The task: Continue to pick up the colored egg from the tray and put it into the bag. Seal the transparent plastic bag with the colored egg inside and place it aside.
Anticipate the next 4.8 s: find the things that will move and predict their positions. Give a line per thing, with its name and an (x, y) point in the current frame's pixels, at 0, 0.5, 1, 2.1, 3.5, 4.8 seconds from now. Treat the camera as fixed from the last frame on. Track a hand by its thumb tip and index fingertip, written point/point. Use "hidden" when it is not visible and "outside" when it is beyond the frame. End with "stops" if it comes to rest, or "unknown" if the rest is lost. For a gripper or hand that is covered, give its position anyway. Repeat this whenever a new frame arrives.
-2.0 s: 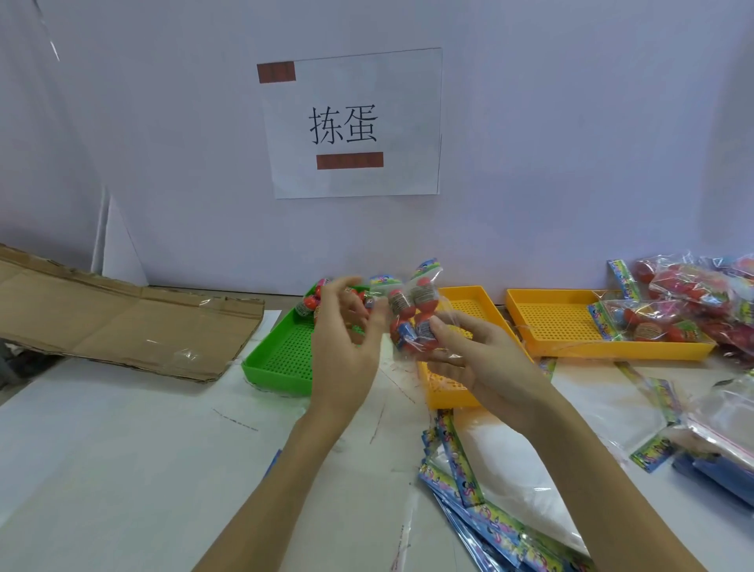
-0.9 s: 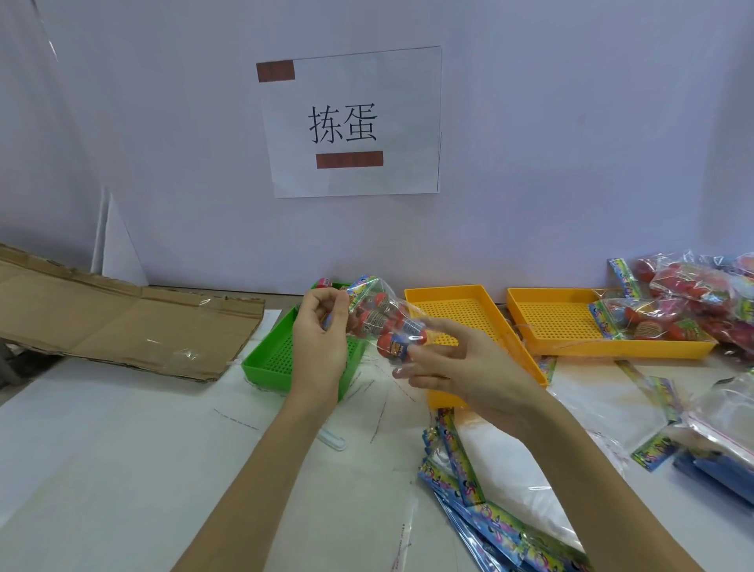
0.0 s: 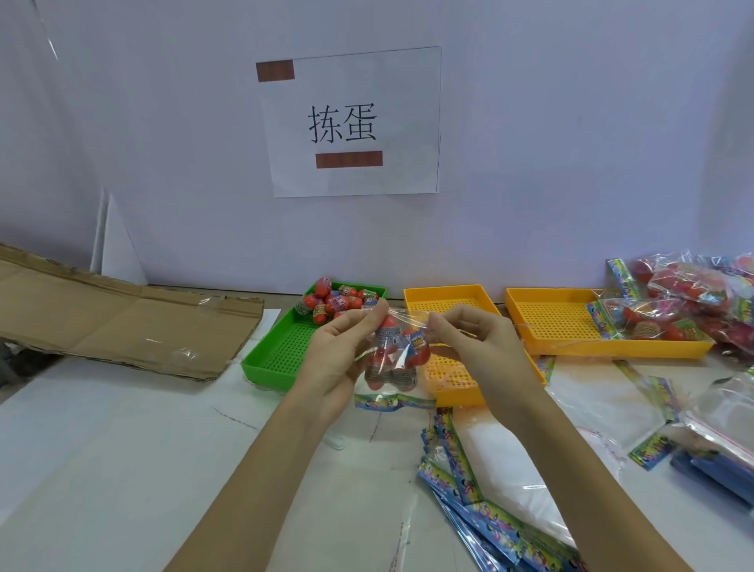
clear bag filled with colored eggs: (395, 360) (575, 215) hidden hidden hidden hidden
clear plastic bag with colorful header: (504, 472) (504, 472) (511, 462) (408, 330) (407, 327) (389, 351)
left hand: (390, 309)/(388, 318) (389, 306)/(388, 301) (497, 454)/(496, 431) (403, 321)/(394, 340) (404, 319)/(399, 311) (407, 349)/(392, 329)
right hand: (430, 313)/(426, 332) (537, 264)/(528, 271) (486, 303)/(474, 303) (461, 310)/(442, 320) (444, 317)/(439, 309) (432, 284)/(419, 288)

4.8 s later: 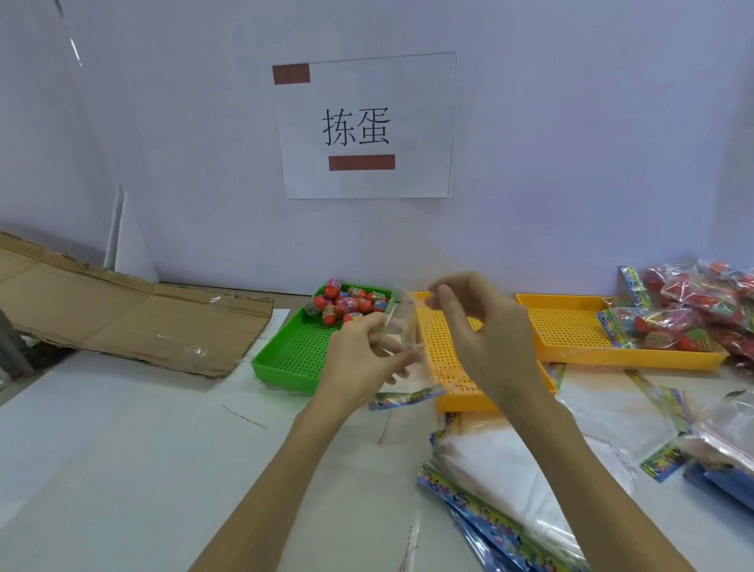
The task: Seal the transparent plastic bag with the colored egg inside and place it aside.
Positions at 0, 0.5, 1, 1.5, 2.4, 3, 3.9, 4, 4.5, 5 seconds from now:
clear plastic bag with colorful header: (403, 354) (333, 342) (334, 346) (360, 345) (369, 373) (370, 370) (320, 315) (340, 322) (372, 347) (374, 368)
red egg with pink wrapper: hidden (347, 313) (356, 294) (384, 298) (378, 325) (367, 377) (318, 336) (333, 342) (366, 362) (378, 375)
red egg with orange wrapper: hidden hidden hidden hidden hidden hidden (374, 307) (406, 307) (400, 298) (373, 327)
left hand: (417, 353)/(402, 333) (357, 349)/(336, 331) (352, 351)/(330, 326) (381, 349)/(374, 310) (401, 335)/(403, 316) (391, 344)/(398, 320) (330, 293)/(314, 285) (352, 300)/(338, 289) (401, 334)/(391, 299) (391, 339)/(398, 312)
right hand: (445, 289)/(432, 293) (358, 311)/(337, 304) (362, 283)/(362, 281) (397, 297)/(391, 286) (390, 312)/(387, 308) (382, 327)/(375, 342) (357, 310)/(368, 300) (384, 309)/(391, 298) (397, 303)/(400, 282) (376, 324)/(371, 332)

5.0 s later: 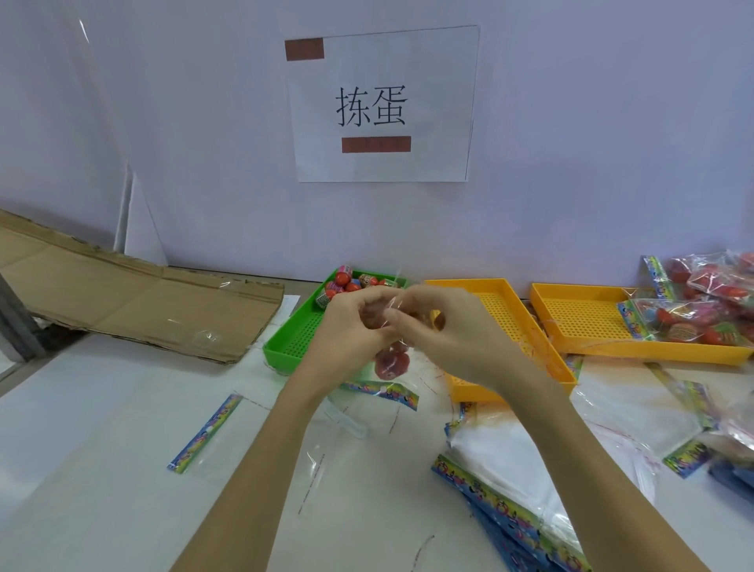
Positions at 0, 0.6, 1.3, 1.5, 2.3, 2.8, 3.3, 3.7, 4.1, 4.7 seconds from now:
clear plastic bag with colorful header: (389, 356) (382, 345) (299, 302) (305, 302) (402, 325) (402, 324) (405, 331) (407, 344) (382, 313) (405, 308)
red egg with pink wrapper: (392, 363) (395, 359) (312, 313) (318, 311) (406, 343) (406, 345) (416, 347) (421, 347) (406, 328) (418, 318)
red egg with orange wrapper: (389, 314) (370, 350) hidden hidden hidden hidden (391, 334) (396, 357) (376, 334) (390, 329)
red egg with brown wrapper: hidden hidden (343, 298) (353, 285) (423, 272) (433, 274) (408, 302) (391, 315) (369, 291) (399, 293)
left hand: (406, 326)/(414, 299) (404, 324)/(402, 303) (308, 282)/(286, 283) (314, 280)/(291, 279) (427, 326)/(410, 271) (428, 326)/(413, 271) (430, 320)/(420, 280) (420, 314)/(417, 287) (394, 283)/(385, 275) (386, 283)/(407, 287)
right hand: (392, 311)/(387, 318) (413, 287)/(402, 279) (357, 316)/(335, 288) (356, 303)/(357, 281) (431, 283)/(440, 251) (442, 282)/(444, 263) (424, 299)/(408, 281) (415, 298)/(396, 297) (395, 322)/(396, 318) (397, 321)/(390, 321)

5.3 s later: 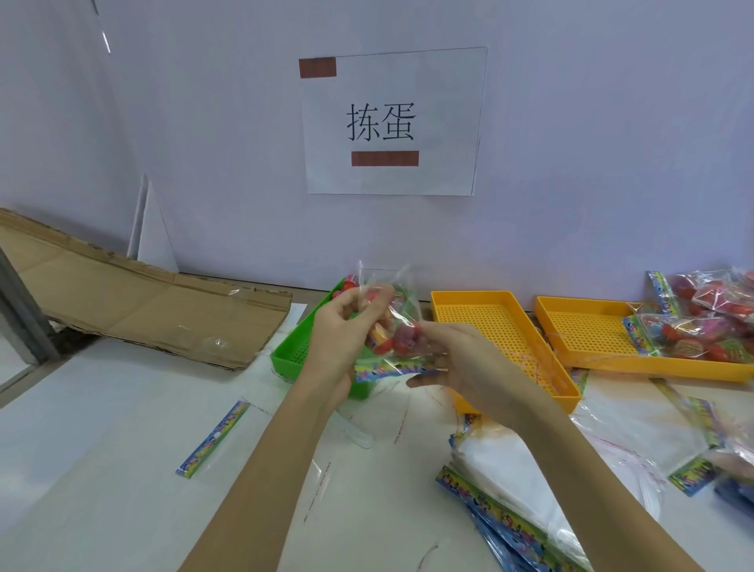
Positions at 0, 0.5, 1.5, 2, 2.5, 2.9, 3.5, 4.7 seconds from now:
clear plastic bag with colorful header: (389, 324) (334, 310) (399, 328) (419, 338) (422, 342) (420, 332) (418, 345) (434, 376)
red egg with pink wrapper: (406, 340) (346, 324) (409, 346) (425, 357) (431, 359) (431, 352) (433, 366) (438, 396)
red egg with orange wrapper: (379, 337) (332, 333) (389, 352) (397, 354) (406, 356) (404, 349) (402, 361) (415, 384)
red egg with brown wrapper: (377, 303) (324, 298) (395, 310) (420, 320) (421, 326) (418, 322) (412, 331) (431, 364)
red egg with blue wrapper: hidden (380, 302) (478, 265) (455, 291) (447, 326) (441, 322) (436, 333) (453, 372)
left hand: (392, 288)/(390, 294) (348, 286)/(318, 276) (418, 310)/(403, 282) (439, 325)/(432, 281) (428, 304)/(437, 287) (416, 298)/(422, 285) (397, 298)/(406, 299) (428, 317)/(438, 309)
right hand: (413, 324)/(392, 337) (398, 305)/(385, 302) (489, 267)/(488, 252) (454, 294)/(462, 276) (449, 304)/(445, 305) (447, 300)/(449, 274) (447, 308)/(442, 306) (444, 309)/(443, 300)

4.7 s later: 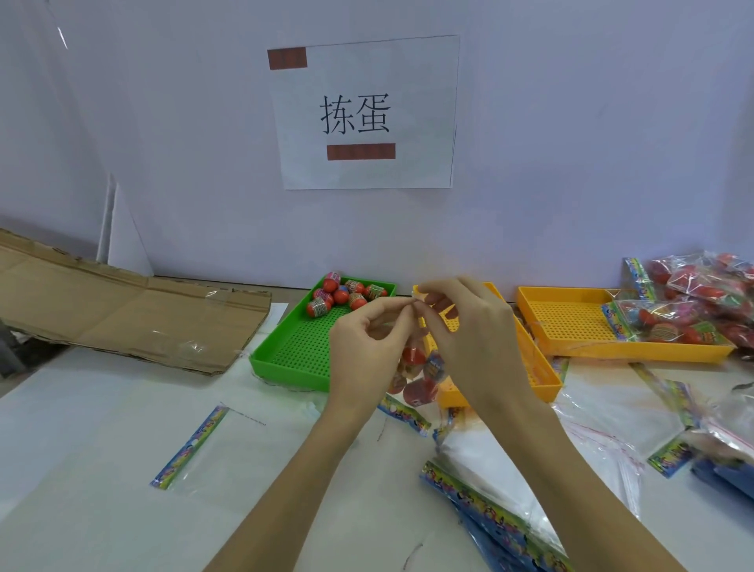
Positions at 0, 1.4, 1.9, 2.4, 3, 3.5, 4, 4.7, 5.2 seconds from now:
clear plastic bag with colorful header: (415, 372) (372, 345) (380, 351) (398, 343) (410, 338) (410, 340) (396, 337) (409, 341) (405, 343)
red egg with pink wrapper: (419, 392) (383, 366) (386, 370) (412, 363) (425, 360) (426, 361) (407, 354) (425, 356) (418, 360)
red egg with orange wrapper: (396, 381) (357, 367) (361, 370) (382, 360) (394, 357) (395, 361) (377, 349) (392, 357) (387, 357)
red egg with brown wrapper: (411, 360) (369, 343) (377, 347) (395, 339) (405, 332) (403, 334) (391, 328) (402, 329) (400, 332)
red egg with blue wrapper: (434, 367) (389, 335) (399, 342) (420, 335) (429, 327) (428, 327) (416, 322) (427, 321) (425, 327)
left hand: (407, 312)/(417, 303) (348, 293)/(354, 299) (364, 296)/(371, 300) (370, 288)/(377, 288) (382, 304)/(380, 286) (379, 303)/(381, 292) (366, 294)/(370, 285) (372, 299)/(373, 290) (374, 299)/(373, 291)
right hand: (423, 303)/(422, 294) (523, 311)/(523, 313) (553, 306)/(555, 337) (426, 318)/(418, 310) (434, 300)/(423, 303) (440, 298)/(426, 300) (440, 295)/(433, 295) (447, 300)/(444, 290) (448, 294)/(441, 301)

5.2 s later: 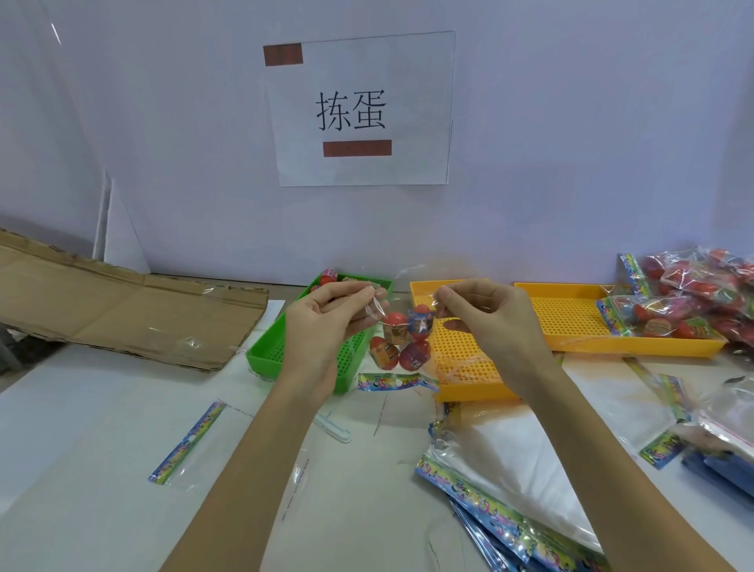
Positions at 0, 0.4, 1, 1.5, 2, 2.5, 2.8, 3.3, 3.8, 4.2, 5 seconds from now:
clear plastic bag with colorful header: (401, 339) (410, 342) (413, 345) (408, 340) (410, 344) (414, 326) (404, 322) (406, 329) (422, 322) (418, 333) (412, 321)
red egg with pink wrapper: (413, 355) (425, 358) (428, 359) (423, 353) (425, 357) (434, 327) (422, 321) (421, 319) (434, 316) (434, 340) (424, 344)
red egg with orange wrapper: (383, 353) (392, 358) (395, 359) (391, 353) (393, 358) (415, 349) (411, 344) (413, 348) (412, 343) (403, 349) (396, 338)
red egg with blue wrapper: (421, 322) (427, 323) (433, 328) (428, 324) (426, 324) (406, 307) (390, 303) (386, 311) (409, 296) (425, 312) (430, 315)
left hand: (370, 295)/(368, 287) (370, 301)/(372, 289) (371, 308)/(377, 298) (367, 299)/(371, 297) (372, 309)/(374, 289) (387, 292)/(390, 293) (374, 286)/(377, 286) (370, 282)/(369, 289) (388, 299)/(389, 300) (394, 306)/(395, 304) (394, 303)/(397, 301)
right hand: (443, 290)/(436, 296) (449, 292)/(441, 283) (458, 299)/(449, 298) (453, 291)/(444, 296) (440, 305)/(443, 284) (444, 281)/(432, 274) (428, 297)/(416, 303) (434, 290)/(416, 303) (443, 287)/(425, 288) (435, 290)/(429, 298) (450, 285)/(438, 291)

